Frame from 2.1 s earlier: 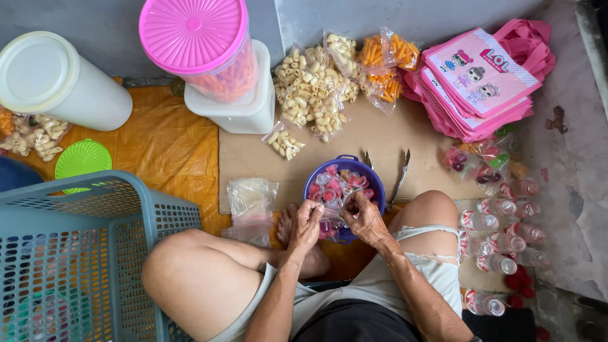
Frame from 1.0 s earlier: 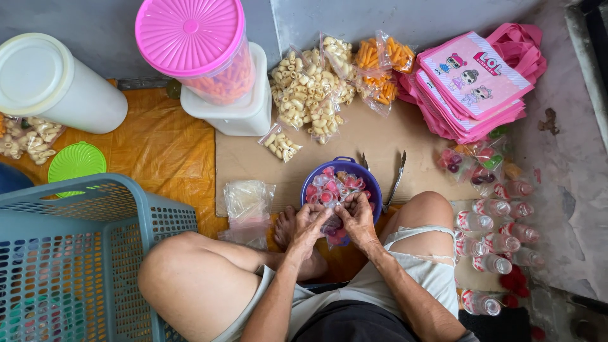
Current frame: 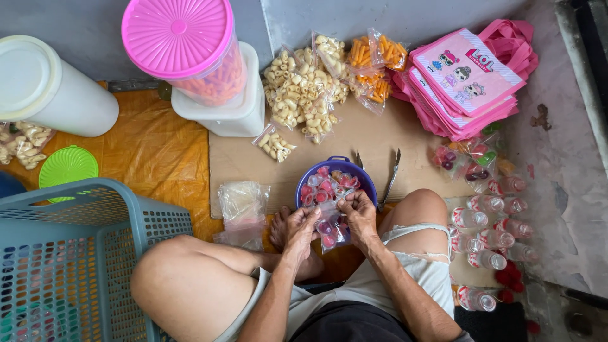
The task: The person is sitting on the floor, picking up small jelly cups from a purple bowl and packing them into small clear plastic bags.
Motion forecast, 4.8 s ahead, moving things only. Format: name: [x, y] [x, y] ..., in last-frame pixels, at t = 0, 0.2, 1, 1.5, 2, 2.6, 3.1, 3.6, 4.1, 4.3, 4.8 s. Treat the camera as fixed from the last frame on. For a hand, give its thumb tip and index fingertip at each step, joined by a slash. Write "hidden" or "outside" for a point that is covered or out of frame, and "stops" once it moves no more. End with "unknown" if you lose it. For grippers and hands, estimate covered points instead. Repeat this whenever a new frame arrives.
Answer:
clear plastic bag with purple and red jelly cups: [332, 226] [331, 226] [329, 221] [486, 151] [503, 141] stops
clear plastic bag with green and pink jelly cups: hidden hidden hidden hidden hidden [238, 255] [235, 259] [250, 239] [323, 218] [316, 223] [291, 210]
left hand: [318, 208]/[317, 213] [315, 205]/[319, 212] [307, 199]/[305, 206] [300, 205]/[310, 205] [220, 329]/[211, 294] [239, 256]/[234, 250] [225, 256]/[227, 250] [236, 265]/[234, 253] [296, 222]/[314, 240] [317, 223]/[318, 213] [307, 206]/[297, 202]
right hand: [340, 200]/[347, 198] [342, 200]/[347, 198] [324, 214]/[327, 215] [496, 159]/[477, 166] [413, 202]/[434, 189] [414, 209]/[431, 198] [416, 210]/[433, 199] [351, 225]/[349, 216] [332, 215]/[335, 216] [329, 224]/[330, 220] [344, 216]/[340, 206]

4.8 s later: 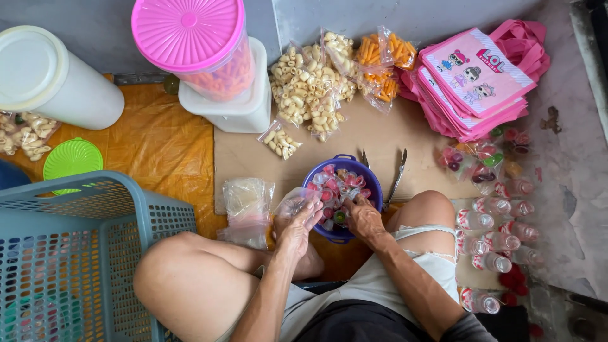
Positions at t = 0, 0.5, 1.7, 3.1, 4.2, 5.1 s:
clear plastic bag with green and pink jelly cups: [296, 206] [291, 214] [307, 209] [307, 211] [311, 203] [306, 208]
green jelly cup: [340, 218] hidden [317, 206] [313, 206] [309, 202] [297, 202]
right hand: [348, 214]/[345, 204] [337, 214]/[341, 207] [347, 194]/[346, 192] [325, 209]/[325, 209] [322, 221]/[322, 221] [350, 188]/[346, 179]

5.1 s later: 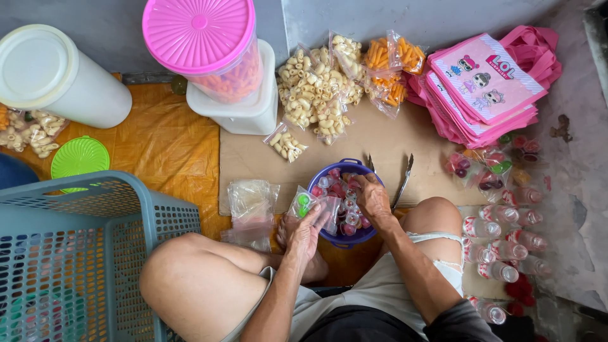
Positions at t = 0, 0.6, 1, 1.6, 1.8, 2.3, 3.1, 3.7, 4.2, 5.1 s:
clear plastic bag with green and pink jelly cups: [312, 207] [304, 209] [306, 208] [302, 205] [302, 206] [302, 206] [303, 203] [311, 198] [332, 219] [334, 218]
green jelly cup: [303, 201] [297, 205] [297, 204] [291, 202] [293, 203] [292, 202] [290, 201] [299, 197] [324, 233] [326, 230]
pink jelly cup: hidden hidden [329, 210] [307, 202] [310, 203] [309, 204] [308, 201] [315, 196] [327, 220] hidden
left hand: [321, 208]/[311, 203] [316, 206]/[302, 205] [317, 201]/[304, 200] [318, 204]/[302, 200] [316, 203]/[299, 200] [317, 203]/[296, 198] [299, 201]/[310, 197] [310, 204]/[308, 198] [328, 210]/[329, 208] [338, 207]/[336, 213]
right hand: [357, 188]/[353, 179] [352, 186]/[358, 179] [329, 213]/[335, 202] [332, 206]/[332, 199] [333, 219]/[332, 216] [330, 214]/[328, 203] [320, 215]/[319, 213] [318, 216]/[320, 213] [342, 210]/[341, 201] [342, 207]/[349, 198]

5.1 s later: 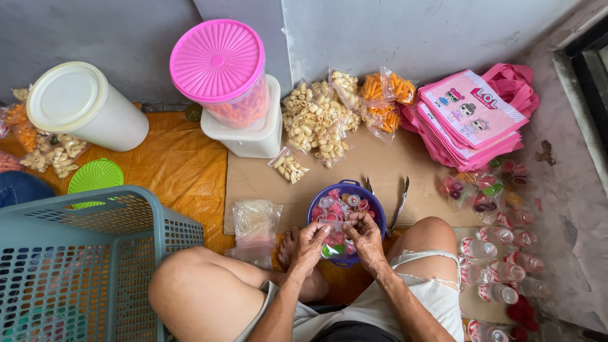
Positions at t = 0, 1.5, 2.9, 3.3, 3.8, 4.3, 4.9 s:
clear plastic bag with green and pink jelly cups: [335, 238] [339, 242] [340, 239] [338, 239] [344, 232] [354, 231] [464, 202]
green jelly cup: [328, 251] [332, 254] [335, 246] [334, 244] [342, 246] [353, 249] [448, 208]
left hand: [339, 228]/[337, 234] [335, 231]/[336, 233] [326, 231]/[314, 224] [322, 228]/[313, 224] [328, 225]/[318, 222] [336, 219]/[330, 219] [322, 233]/[308, 221]
right hand: [343, 227]/[349, 218] [342, 234]/[349, 222] [355, 228]/[363, 223] [354, 226]/[361, 223] [360, 222]/[367, 219] [348, 239]/[350, 232] [472, 202]/[466, 199]

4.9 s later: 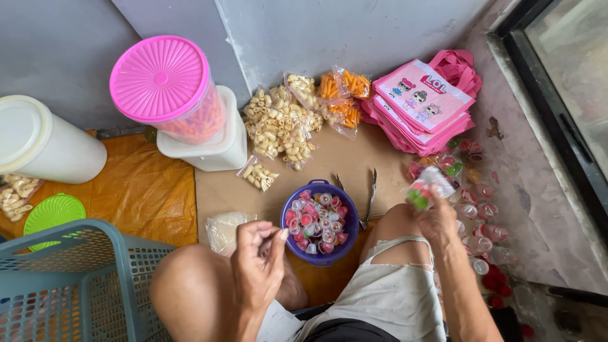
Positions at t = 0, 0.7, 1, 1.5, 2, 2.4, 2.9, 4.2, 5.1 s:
clear plastic bag with green and pink jelly cups: [427, 188] [443, 186] stops
clear plastic bag with pink jelly cups: hidden [227, 278] [228, 291] [225, 283] [65, 315] [265, 236] [268, 237] [283, 236] [268, 235]
green jelly cup: [414, 196] [436, 179] stops
pink jelly cup: hidden hidden hidden hidden hidden hidden hidden [300, 229] [272, 234]
left hand: [286, 236]/[271, 227] [214, 276]/[214, 276] [228, 278]/[212, 276] [206, 287]/[203, 275] [107, 307]/[94, 290] [280, 238]/[278, 241] [288, 235]/[274, 237] [306, 238]/[295, 231] [281, 232]/[273, 230]
right hand: [435, 187]/[431, 185] [395, 217]/[405, 206] [382, 224]/[392, 214] [386, 227]/[395, 217] [351, 228]/[354, 217] [330, 243]/[337, 238] [324, 254]/[323, 248] [306, 236]/[309, 232] [307, 260]/[305, 250]

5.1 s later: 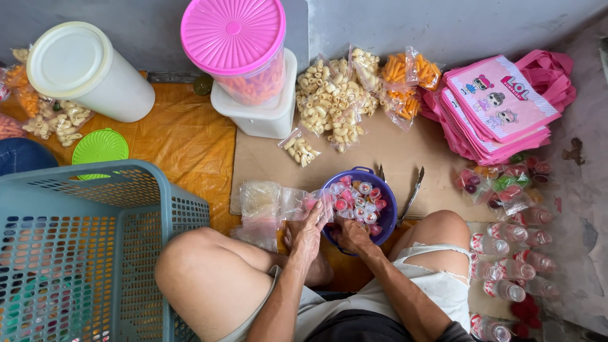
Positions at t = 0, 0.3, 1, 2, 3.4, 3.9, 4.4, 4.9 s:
clear plastic bag with pink jelly cups: [307, 204] [307, 207] [316, 204] [316, 213] stops
purple jelly cup: hidden hidden hidden hidden hidden [356, 204] [341, 214] [327, 209]
left hand: [321, 204]/[312, 200] [322, 204]/[314, 199] [323, 207]/[319, 203] [329, 208]/[314, 197] [326, 209]/[310, 202] [323, 203]/[310, 201] [338, 210]/[319, 199] [334, 208]/[311, 196]
right hand: [335, 236]/[334, 226] [342, 214]/[351, 206] [328, 222]/[331, 210] [331, 227]/[332, 224] [353, 223]/[349, 223] [363, 206]/[361, 206] [345, 212]/[346, 213] [339, 208]/[331, 207]

